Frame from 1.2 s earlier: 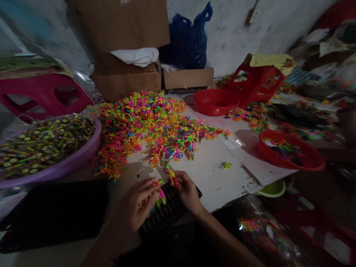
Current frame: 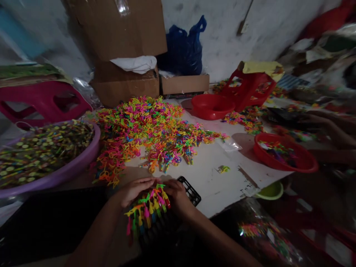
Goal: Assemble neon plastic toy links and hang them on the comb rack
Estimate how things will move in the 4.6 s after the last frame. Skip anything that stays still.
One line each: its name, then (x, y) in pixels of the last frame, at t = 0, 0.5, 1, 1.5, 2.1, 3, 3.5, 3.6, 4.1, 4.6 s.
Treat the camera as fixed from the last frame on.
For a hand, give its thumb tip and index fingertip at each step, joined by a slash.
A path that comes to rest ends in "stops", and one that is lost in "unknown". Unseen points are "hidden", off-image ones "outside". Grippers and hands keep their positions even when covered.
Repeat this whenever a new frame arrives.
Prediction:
pink and yellow toy link: hidden (192, 156) (173, 189) (168, 194) (171, 197) hidden hidden hidden hidden hidden
pink and blue toy link: hidden hidden hidden hidden hidden hidden (193, 158) (198, 160) (173, 170) (183, 182)
left hand: (154, 179)/(159, 179) (160, 206)/(170, 193) (159, 206)/(168, 195) (156, 204)/(168, 189) (158, 204)/(172, 190) (167, 209)/(173, 188) (165, 208)/(173, 187) (160, 196)/(165, 177) (173, 168)/(175, 163) (162, 205)/(172, 193)
right hand: (165, 197)/(161, 196) (189, 158)/(191, 159) (166, 194)/(166, 197) (166, 191)/(166, 196) (187, 162)/(188, 163) (173, 181)/(171, 181) (193, 161)/(196, 162) (194, 161)/(198, 161) (178, 186)/(175, 175) (175, 186)/(176, 188)

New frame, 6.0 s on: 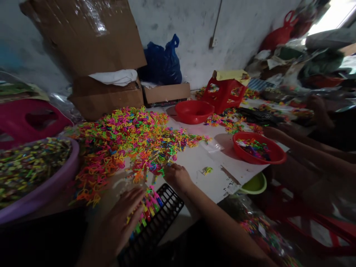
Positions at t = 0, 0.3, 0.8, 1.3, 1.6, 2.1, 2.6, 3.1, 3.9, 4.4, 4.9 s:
black comb rack: (152, 225) (152, 225) (152, 225) (151, 226) (149, 224) (155, 220) (154, 223) (154, 223) (158, 222) (158, 220) (161, 211)
green and red toy link: (167, 168) (159, 168) (164, 179) (161, 192) (160, 195) (162, 199) (162, 199) hidden hidden hidden hidden
pink and yellow toy link: hidden hidden hidden hidden hidden hidden (173, 160) (167, 184) (165, 193) (164, 194) hidden
green and yellow toy link: hidden hidden hidden hidden hidden hidden hidden hidden hidden (176, 161) (164, 186)
left hand: (139, 210)/(147, 192) (159, 182)/(160, 164) (159, 171)/(159, 165) (152, 206)/(159, 196) (151, 205)/(159, 189) (153, 206)/(162, 189) (147, 174)/(149, 164) (164, 181)/(168, 178) (159, 199)/(165, 184) (158, 201)/(165, 186) (157, 202)/(165, 184)
right hand: (170, 176)/(166, 172) (168, 170)/(162, 167) (167, 182)/(163, 178) (161, 194)/(158, 199) (161, 195)/(159, 198) (166, 170)/(168, 172) (170, 164)/(177, 165) (165, 194)/(168, 192) (164, 191)/(162, 192) (175, 167)/(176, 169) (167, 190)/(165, 191)

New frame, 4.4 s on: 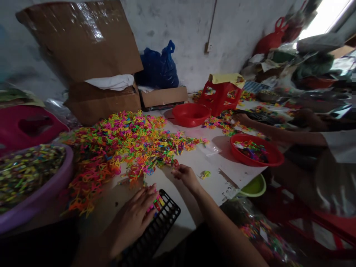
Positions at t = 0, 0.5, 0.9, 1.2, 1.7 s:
black comb rack: (150, 231) (154, 221) (157, 215) (159, 214) (154, 227)
green and yellow toy link: (172, 165) (160, 192) (161, 198) hidden hidden
right hand: (171, 171)/(172, 173) (163, 196)/(161, 196) (160, 198)/(159, 199) (168, 175)/(166, 175) (167, 169)/(166, 173)

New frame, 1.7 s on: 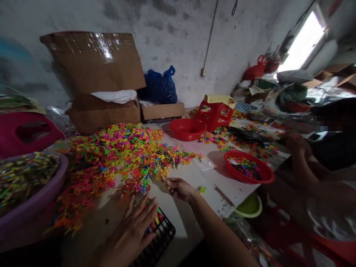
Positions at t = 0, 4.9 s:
black comb rack: (152, 242) (134, 227)
left hand: (152, 226)/(162, 205) outside
right hand: (165, 181)/(164, 186) (176, 244)/(175, 242)

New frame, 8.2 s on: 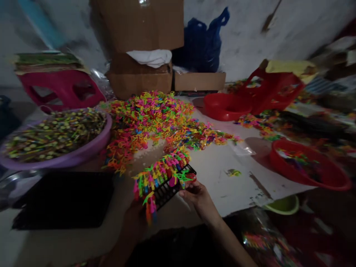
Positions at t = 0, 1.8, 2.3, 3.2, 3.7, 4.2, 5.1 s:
green and orange toy link: hidden hidden (221, 150) (181, 209) (160, 203) (161, 208) (168, 208)
right hand: (180, 193)/(184, 190) (199, 139)/(197, 141) (227, 145)/(224, 148) (166, 214)/(165, 218) (157, 200)/(157, 201) (159, 204)/(160, 204) (170, 200)/(170, 206)

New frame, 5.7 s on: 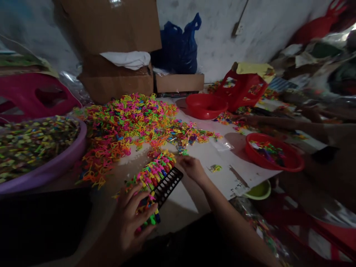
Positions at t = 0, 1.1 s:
green, blue and pink toy link: (182, 151) (186, 183)
right hand: (176, 165)/(172, 166) (179, 190)/(178, 187)

